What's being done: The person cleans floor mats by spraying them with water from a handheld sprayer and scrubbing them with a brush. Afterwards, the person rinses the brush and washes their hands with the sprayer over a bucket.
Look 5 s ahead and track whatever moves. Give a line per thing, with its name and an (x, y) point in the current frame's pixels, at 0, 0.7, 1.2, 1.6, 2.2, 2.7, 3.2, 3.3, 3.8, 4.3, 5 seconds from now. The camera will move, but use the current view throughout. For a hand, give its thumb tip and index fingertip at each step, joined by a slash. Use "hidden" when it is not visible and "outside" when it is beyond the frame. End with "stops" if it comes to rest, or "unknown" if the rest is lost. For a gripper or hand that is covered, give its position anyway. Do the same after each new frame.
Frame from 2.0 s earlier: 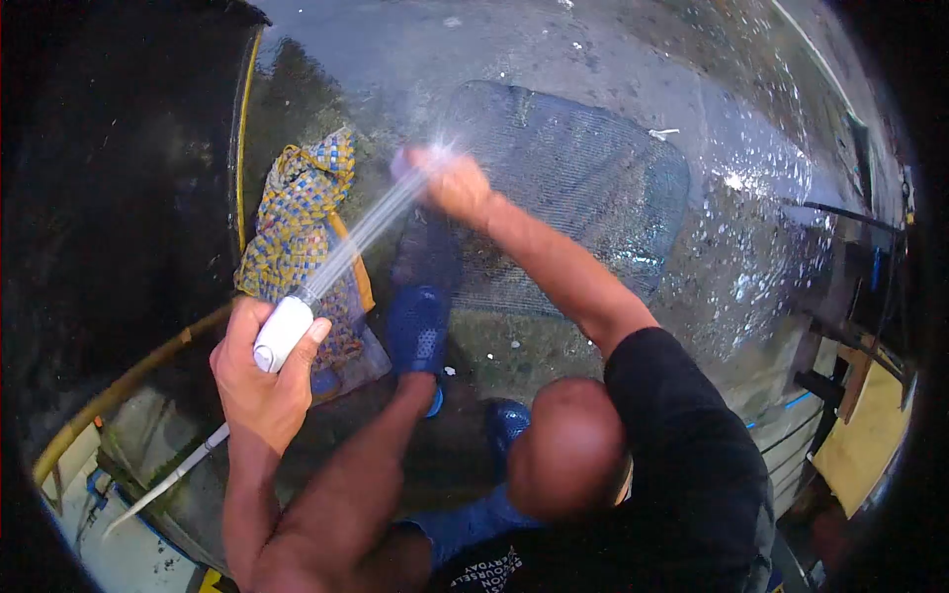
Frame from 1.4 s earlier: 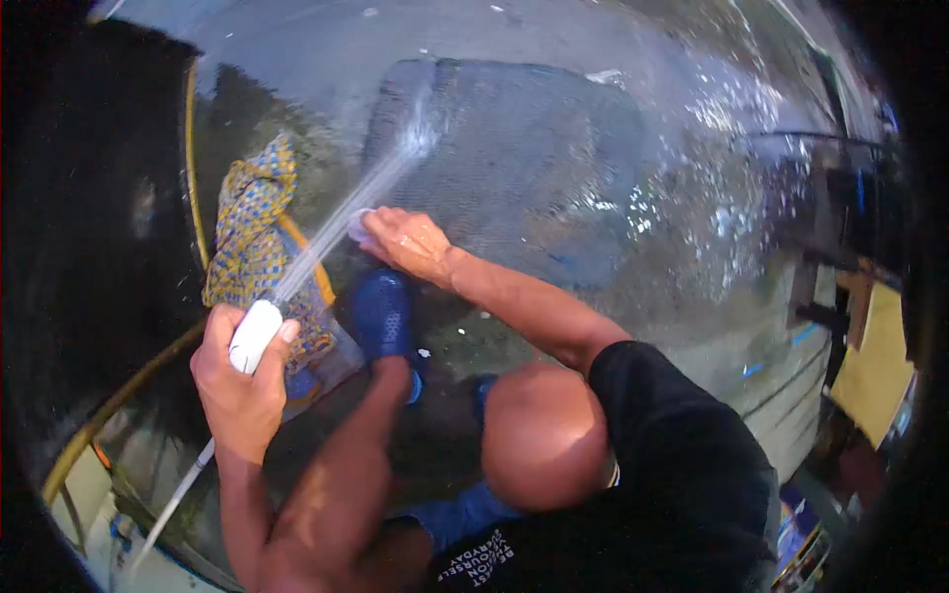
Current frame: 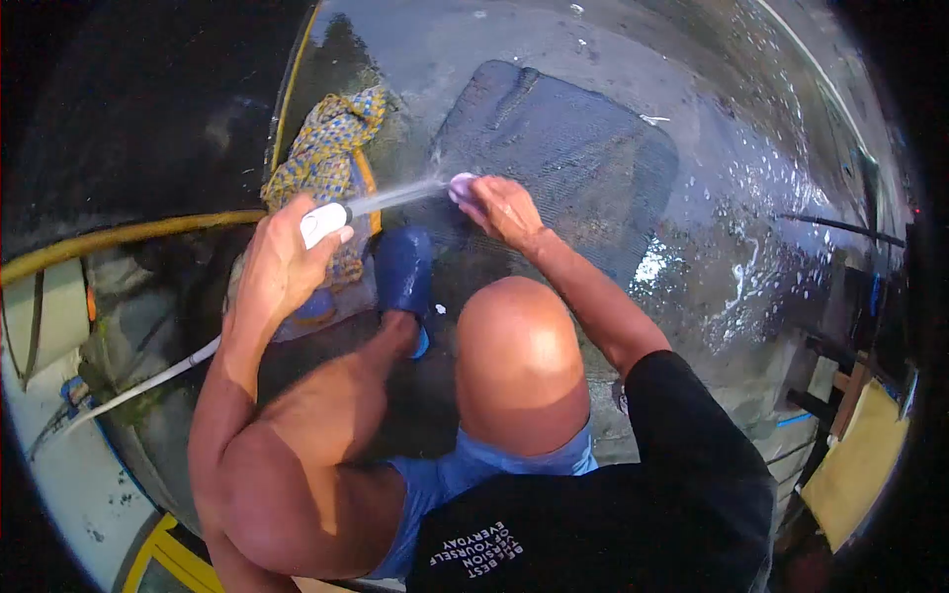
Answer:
white handheld sprayer: (322, 224) (336, 225) (326, 228) (304, 208) (292, 135) (203, 480) hidden hidden hidden hidden hidden
small pink scrub brush: (463, 188) (436, 165) (426, 214) (588, 161) (521, 121) (656, 474) hidden hidden hidden hidden hidden
left hand: (345, 230)/(315, 229) (357, 231)/(331, 228) (347, 231)/(325, 227) (331, 212)/(306, 208) (320, 139)/(295, 139) (270, 582)/(209, 455) unknown
right hand: (467, 210)/(472, 194) (427, 193)/(433, 183) (425, 208)/(429, 194) (572, 161)/(590, 163) (519, 122)/(531, 124) (696, 405)/(690, 408) unknown

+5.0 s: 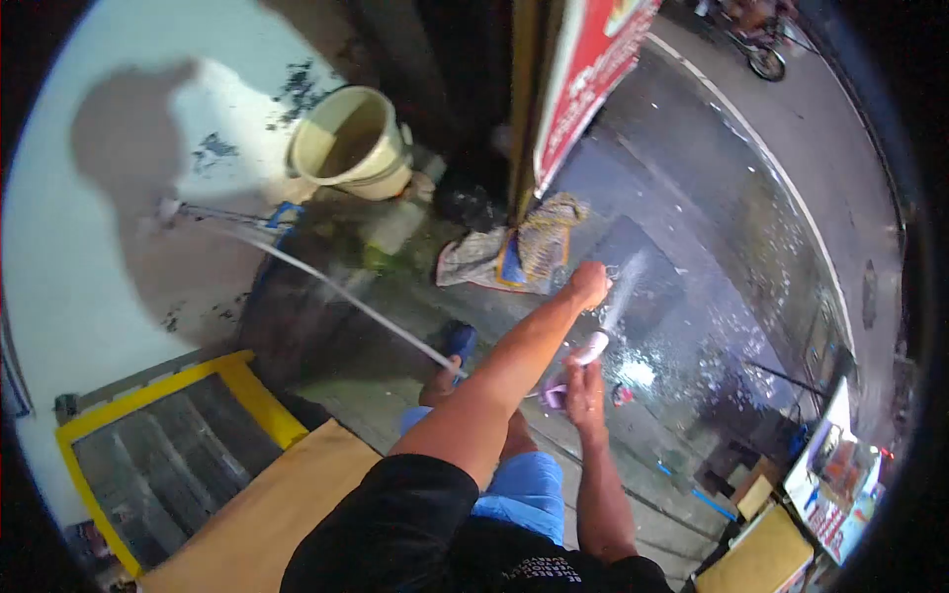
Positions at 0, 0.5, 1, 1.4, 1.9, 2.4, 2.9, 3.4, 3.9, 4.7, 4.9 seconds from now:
white handheld sprayer: (590, 348) (609, 316) (571, 304) (545, 292) (436, 276) (189, 241) (191, 302) (225, 326) (259, 291) (325, 193) (343, 187)
small pink scrub brush: (555, 394) (577, 348) (538, 318) (518, 307) (421, 332) (368, 262) (323, 199) (349, 228) (330, 199) (340, 201) (340, 201)
white tap with handle: (169, 211) (169, 211) (159, 203) (159, 200) (155, 222) (155, 222) (155, 222) (155, 222) (155, 222) (155, 222) (180, 190)
left hand: (611, 287)/(596, 295) (253, 200)/(241, 192) (178, 206)/(164, 197) (181, 214)/(173, 200) (194, 208)/(188, 185) (186, 239)/(203, 231) (179, 297)/(192, 296) (218, 321)/(227, 323) (253, 285)/(262, 290) (197, 169)/(190, 156) (200, 175)/(197, 164)
right hand: (574, 361)/(575, 354) (590, 317)/(590, 321) (550, 300)/(559, 315) (526, 290)/(529, 303) (414, 293)/(432, 293) (203, 269)/(211, 242) (258, 197)/(282, 188) (319, 235)/(323, 218) (305, 217)/(305, 203) (314, 197)/(335, 193) (330, 188)/(351, 194)

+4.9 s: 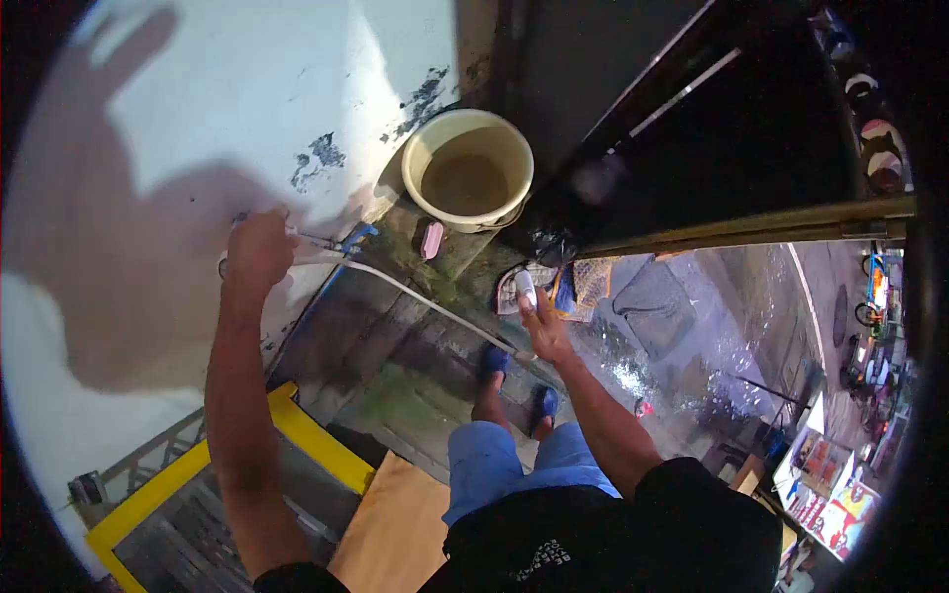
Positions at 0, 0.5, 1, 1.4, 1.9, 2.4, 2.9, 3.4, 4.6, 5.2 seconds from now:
white handheld sprayer: (526, 291) (501, 217) (488, 200) (501, 179) (507, 173) (469, 165) (494, 196) (487, 194) (512, 178) (510, 165)
left hand: (292, 242)/(278, 218) (307, 217)/(297, 207) (454, 151)/(463, 151) (457, 136)/(461, 140) (466, 149)/(475, 158) (468, 170)/(478, 188) (488, 203)/(497, 224) (482, 202)/(490, 221) (489, 140)/(494, 140) (367, 184)/(354, 160)
right hand: (523, 299)/(524, 292) (495, 223)/(505, 225) (484, 207)/(493, 193) (497, 183)/(506, 178) (502, 174)/(512, 177) (476, 152)/(469, 163) (475, 151)/(481, 149) (484, 141)/(476, 146) (505, 182)/(512, 186) (499, 166)/(511, 172)

